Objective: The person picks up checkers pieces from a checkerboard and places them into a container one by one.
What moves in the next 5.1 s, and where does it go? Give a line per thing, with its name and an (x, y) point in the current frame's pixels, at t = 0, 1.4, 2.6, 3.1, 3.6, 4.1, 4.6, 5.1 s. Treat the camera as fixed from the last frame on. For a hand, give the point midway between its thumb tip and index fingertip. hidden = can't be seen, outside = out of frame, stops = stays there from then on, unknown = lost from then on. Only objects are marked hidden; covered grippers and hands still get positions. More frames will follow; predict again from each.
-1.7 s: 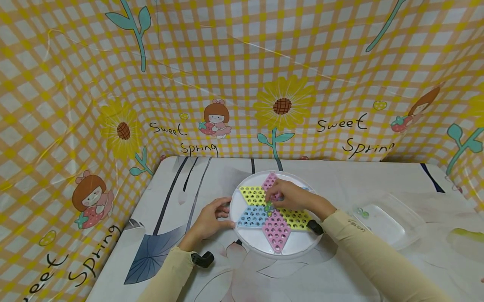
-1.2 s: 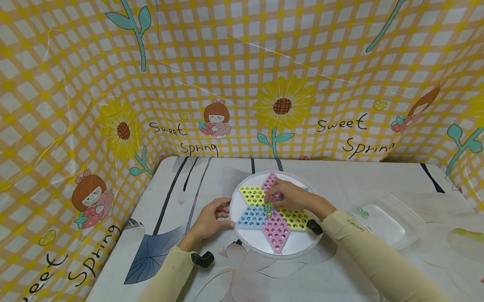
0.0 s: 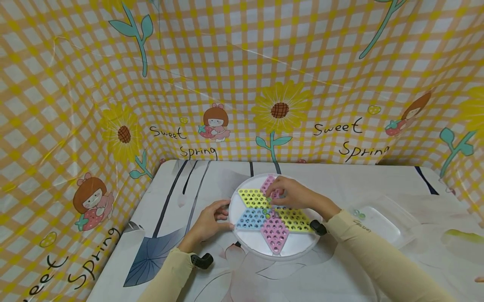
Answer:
green glass marble: (268, 200) (283, 192) (336, 195) (365, 202) (376, 210) (377, 214) (365, 223) (365, 223)
right hand: (281, 200) (297, 192) (348, 196) (376, 203) (387, 213) (387, 215) (386, 213) (382, 206)

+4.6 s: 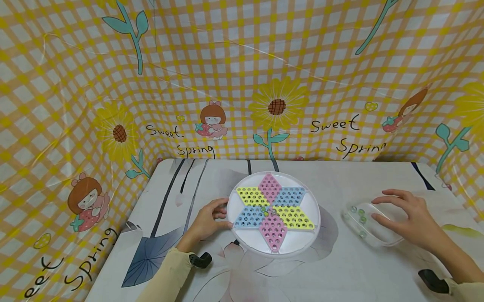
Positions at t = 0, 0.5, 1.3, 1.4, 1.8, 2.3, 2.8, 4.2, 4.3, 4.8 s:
right hand: (383, 209) (380, 202) (360, 189) (357, 188) (346, 185) (326, 181) (305, 184) (284, 209) stops

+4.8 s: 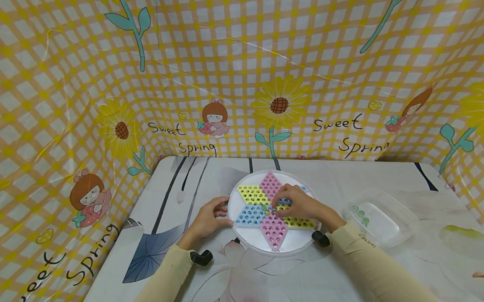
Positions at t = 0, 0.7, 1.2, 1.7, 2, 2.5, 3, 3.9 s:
clear bluish glass marble: (272, 209) (272, 209) (273, 208) (273, 197) (275, 191) (280, 188) (300, 186) (355, 187)
right hand: (287, 211) (287, 211) (286, 208) (286, 198) (288, 192) (293, 190) (312, 187) (365, 189)

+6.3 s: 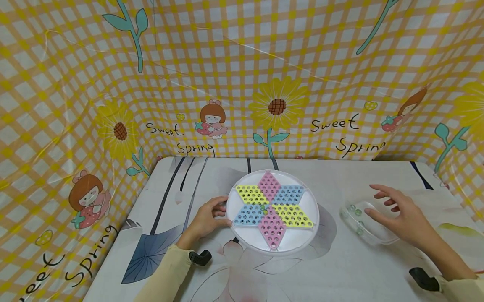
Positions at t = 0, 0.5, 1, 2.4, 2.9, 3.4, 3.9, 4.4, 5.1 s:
right hand: (377, 197) (376, 196) (356, 188) (285, 194) (277, 204) (275, 208) (275, 208) (274, 207) (274, 199)

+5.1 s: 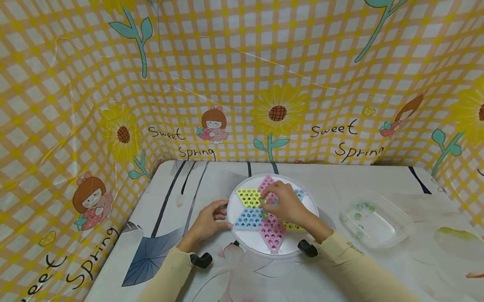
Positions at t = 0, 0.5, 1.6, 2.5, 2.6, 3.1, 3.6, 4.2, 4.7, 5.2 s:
green glass marble: (263, 202) (269, 199) (340, 190) (392, 199) (393, 202) (389, 211) (386, 217) (365, 227) stops
right hand: (274, 202) (281, 199) (351, 194) (400, 201) (401, 203) (398, 212) (395, 217) (392, 213) (391, 209) (380, 201)

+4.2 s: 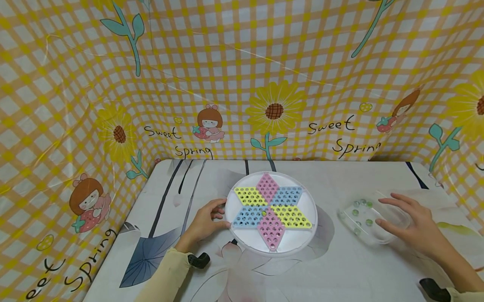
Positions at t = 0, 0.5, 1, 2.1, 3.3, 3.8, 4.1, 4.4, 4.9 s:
right hand: (389, 209) (388, 205) (377, 197) (326, 187) (282, 199) (276, 208) (276, 212) stops

